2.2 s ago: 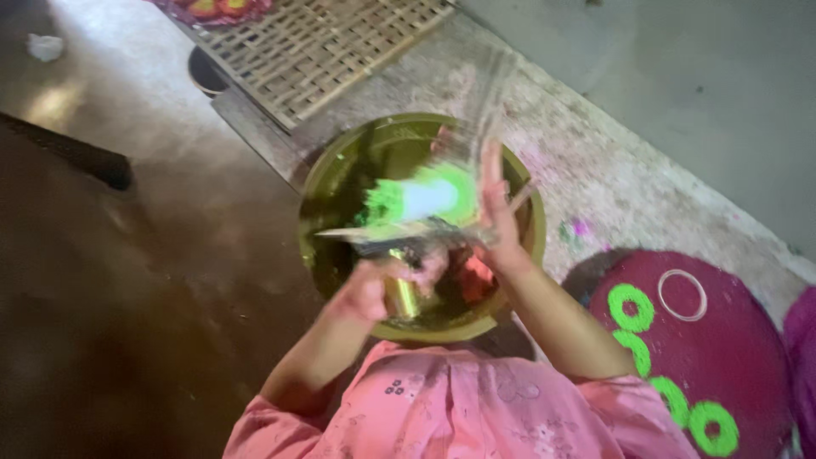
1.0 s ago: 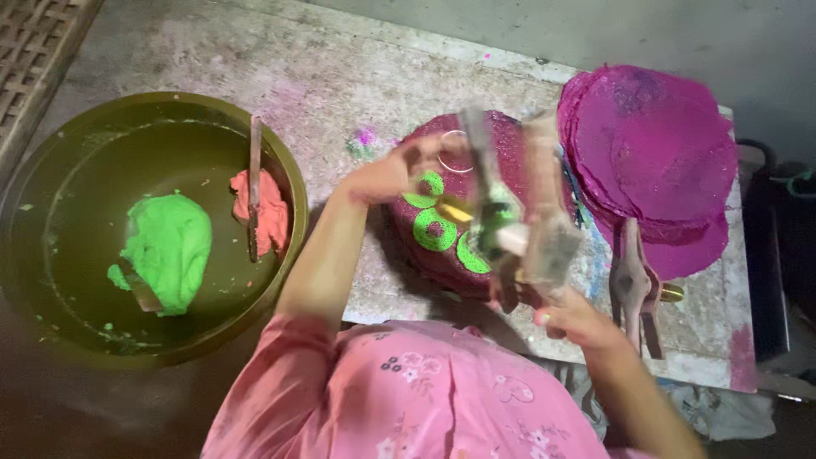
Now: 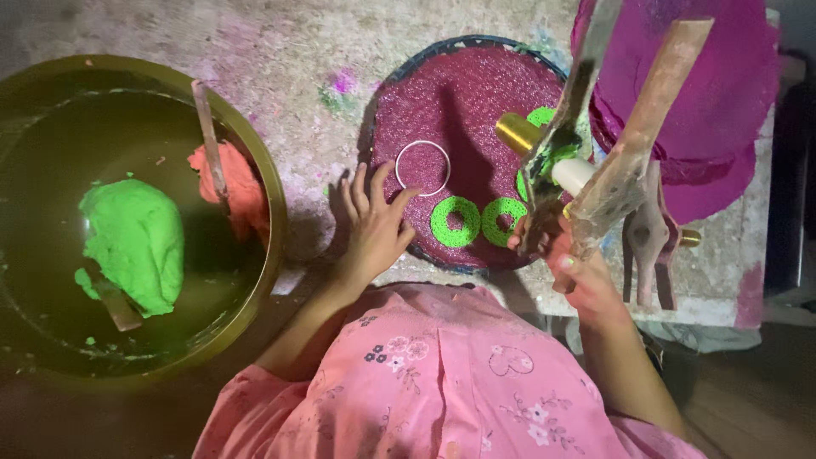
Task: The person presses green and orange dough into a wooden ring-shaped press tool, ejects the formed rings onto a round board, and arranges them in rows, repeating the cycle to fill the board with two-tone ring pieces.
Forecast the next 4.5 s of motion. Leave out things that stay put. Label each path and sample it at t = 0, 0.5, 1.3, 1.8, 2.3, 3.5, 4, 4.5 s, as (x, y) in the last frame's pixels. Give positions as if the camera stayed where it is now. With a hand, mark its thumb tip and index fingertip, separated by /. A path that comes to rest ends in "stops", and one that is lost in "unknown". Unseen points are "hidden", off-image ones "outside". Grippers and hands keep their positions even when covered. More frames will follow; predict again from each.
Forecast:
wooden dough press with brass nozzle: (576, 179) (465, 226) (456, 178) (441, 158) (552, 178) (603, 168) (478, 130) (452, 120)
thin white guide ring: (422, 168) (423, 181) (423, 181) (423, 181) (427, 186) (424, 126) (424, 134) (424, 134)
left hand: (409, 224)/(416, 189) (333, 123)/(419, 91) (347, 95)/(366, 98) (328, 72)/(352, 81) (423, 173)/(433, 136) (433, 163)/(422, 88) (345, 30)/(380, 40) (336, 51)/(358, 65)
right hand: (560, 260)/(536, 208) (535, 236)/(496, 257) (503, 189)/(514, 241) (486, 183)/(494, 214) (627, 211)/(551, 222) (657, 220)/(569, 203) (525, 131)/(512, 180) (491, 122)/(513, 164)

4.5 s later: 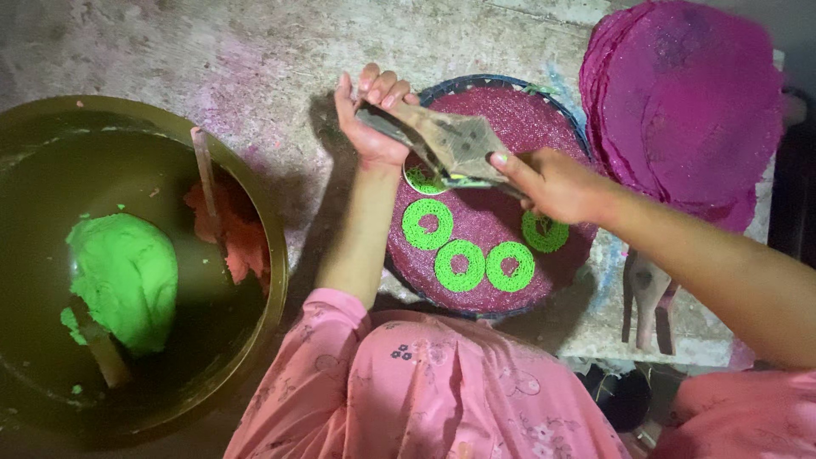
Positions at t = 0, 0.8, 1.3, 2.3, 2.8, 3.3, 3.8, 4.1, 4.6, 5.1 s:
wooden dough press with brass nozzle: (456, 150) (517, 135) (646, 171) (509, 191) (501, 183) (482, 177) (606, 199) (633, 228) (629, 237) (617, 231)
thin white guide ring: (428, 170) (428, 170) (448, 160) (479, 208) (479, 208) (479, 208) (479, 208) (479, 208) (469, 201) (463, 198)
left hand: (339, 75)/(362, 91) (414, 105)/(422, 81) (454, 189)/(434, 116) (425, 89)/(448, 107) (423, 100)/(428, 121) (411, 89)/(415, 112) (453, 189)/(447, 137) (437, 197)/(444, 148) (428, 206)/(450, 196) (454, 226)/(469, 157)
right hand: (497, 156)/(516, 195) (573, 149)/(555, 189) (685, 223)/(603, 225) (559, 204)/(548, 244) (541, 198)/(548, 219) (521, 195)/(520, 203) (651, 246)/(597, 246) (661, 284)/(607, 255) (649, 287)/(595, 268) (637, 281)/(583, 270)

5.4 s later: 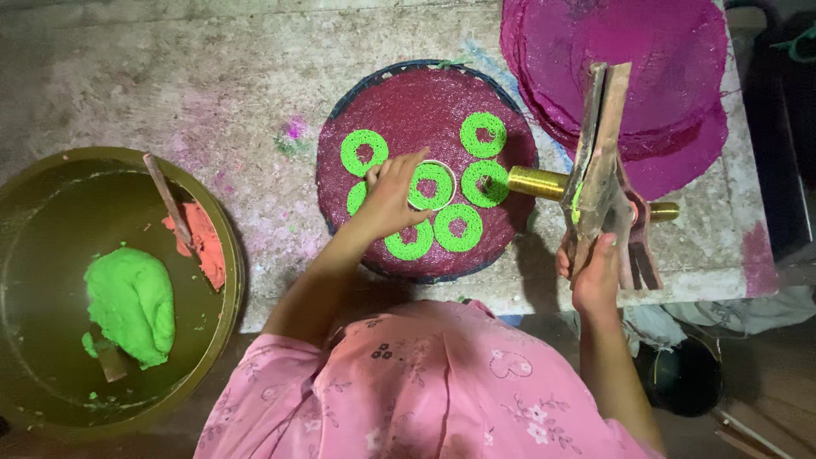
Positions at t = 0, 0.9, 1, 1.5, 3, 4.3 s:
wooden dough press with brass nozzle: (589, 191) (552, 190) (554, 193) (602, 179) (421, 256) (119, 298)
thin white guide ring: (430, 185) (442, 130) (442, 130) (442, 109) (420, 149) (420, 149)
left hand: (433, 216)/(426, 145) (403, 194)/(407, 165) (405, 192)/(408, 160) (422, 133)/(421, 125) (403, 304)/(419, 244) (158, 323)/(170, 306)
right hand: (617, 236)/(568, 239) (574, 235)/(541, 232) (575, 237)/(542, 233) (613, 226)/(583, 217) (473, 287)/(486, 240) (99, 189)/(24, 173)

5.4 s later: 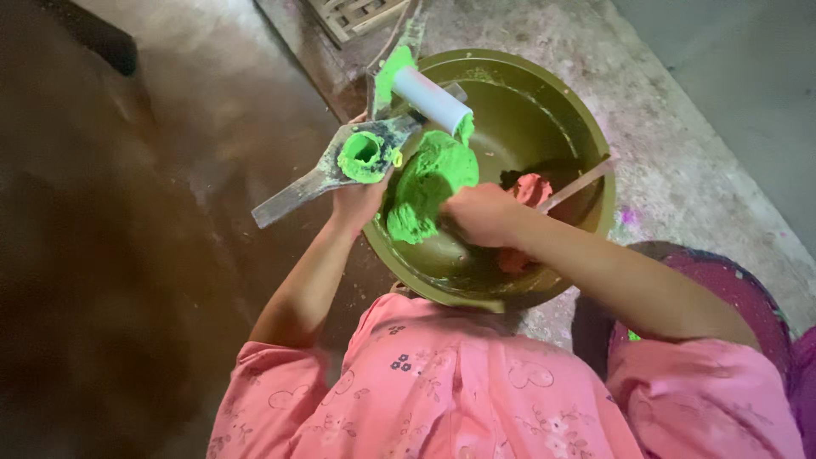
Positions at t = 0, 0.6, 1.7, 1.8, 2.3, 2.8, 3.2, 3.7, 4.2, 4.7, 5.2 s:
wooden dough press with brass nozzle: (370, 143) (430, 174) (412, 118) (407, 120) (419, 168) (408, 154) (415, 171) (408, 153) (401, 133) (392, 114) (475, 185)
short flat wooden spatula: (442, 217) (507, 187) (472, 166) (460, 178) (454, 171) (445, 162) (447, 162) (449, 163) (462, 146) (462, 168) (425, 181)
left hand: (395, 155)/(372, 116) (438, 188)/(436, 138) (422, 135)/(413, 98) (418, 128)/(404, 82) (437, 183)/(443, 147) (418, 174)/(421, 141) (428, 190)/(434, 151) (422, 165)/(426, 120) (405, 130)/(393, 99) (401, 120)/(393, 87) (452, 235)/(482, 206)
right hand: (453, 224)/(454, 222) (528, 187)/(523, 172) (483, 182)/(476, 149) (471, 195)/(464, 164) (468, 201)/(466, 183) (512, 192)/(503, 168) (459, 203)/(459, 191) (502, 187)/(490, 162) (479, 181)/(467, 129) (468, 173)/(456, 140) (581, 150)/(553, 85)

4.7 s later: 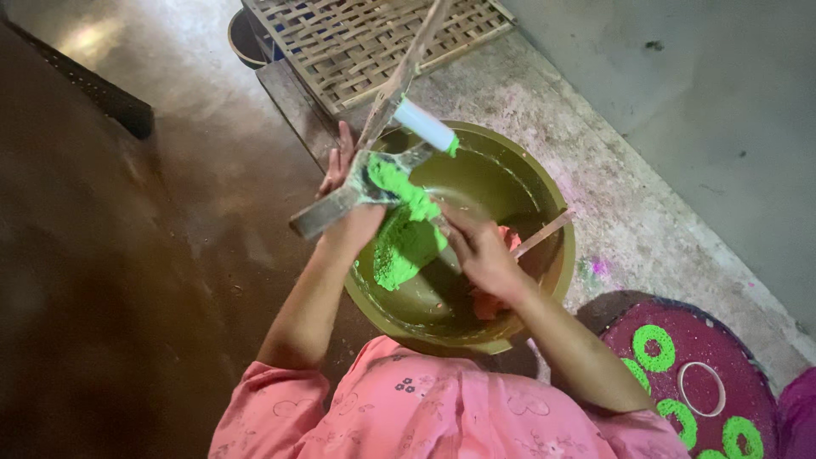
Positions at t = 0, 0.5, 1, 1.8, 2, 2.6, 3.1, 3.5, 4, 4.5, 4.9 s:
wooden dough press with brass nozzle: (376, 172) (449, 235) (495, 345) outside outside outside outside outside (694, 444) (678, 409) (648, 381)
thin white guide ring: (700, 389) (700, 389) (700, 389) (700, 389) (700, 389) (700, 389) (619, 377) (623, 370) (636, 377) stops
round maroon board with dark rim: (686, 386) (686, 386) (686, 386) (686, 386) (645, 388) (628, 390) (663, 398) stops
short flat wooden spatula: (436, 219) (403, 232) (374, 243) stops
left hand: (384, 178)/(377, 149) (429, 283)/(459, 255) (482, 351)/(487, 326) (608, 321)/(626, 295) (613, 281)/(609, 260) (517, 332)/(512, 286) (573, 398)/(597, 324) (585, 393)/(605, 320) (677, 320)/(748, 316) (634, 289)/(665, 281) (602, 256)/(624, 263)
right hand: (444, 224)/(432, 195) (538, 203)/(514, 148) (549, 395)/(563, 378) outside outside outside outside outside outside outside (695, 429)/(635, 452)

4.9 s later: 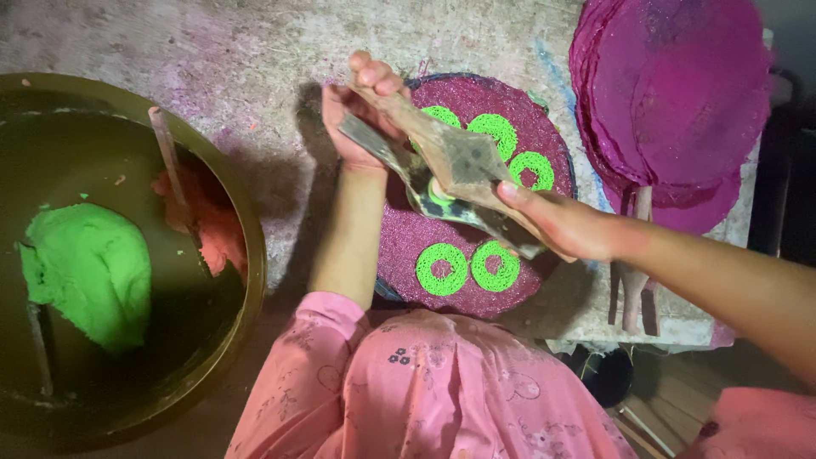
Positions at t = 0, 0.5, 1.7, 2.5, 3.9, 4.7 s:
wooden dough press with brass nozzle: (456, 172) (464, 152) (614, 220) (489, 217) (406, 197) (591, 216)
thin white guide ring: (432, 192) (432, 192) (429, 176) (399, 226) (399, 226) (394, 205)
left hand: (335, 78)/(355, 70) (347, 52)/(374, 41) (438, 200)/(411, 137) (372, 202)/(381, 131) (278, 131)/(306, 139) (399, 223)/(378, 140)
right hand: (509, 186)/(492, 231) (505, 175)/(500, 208) (662, 282)/(578, 252) (552, 254)/(495, 249) (454, 210)/(467, 237) (643, 260)/(563, 248)

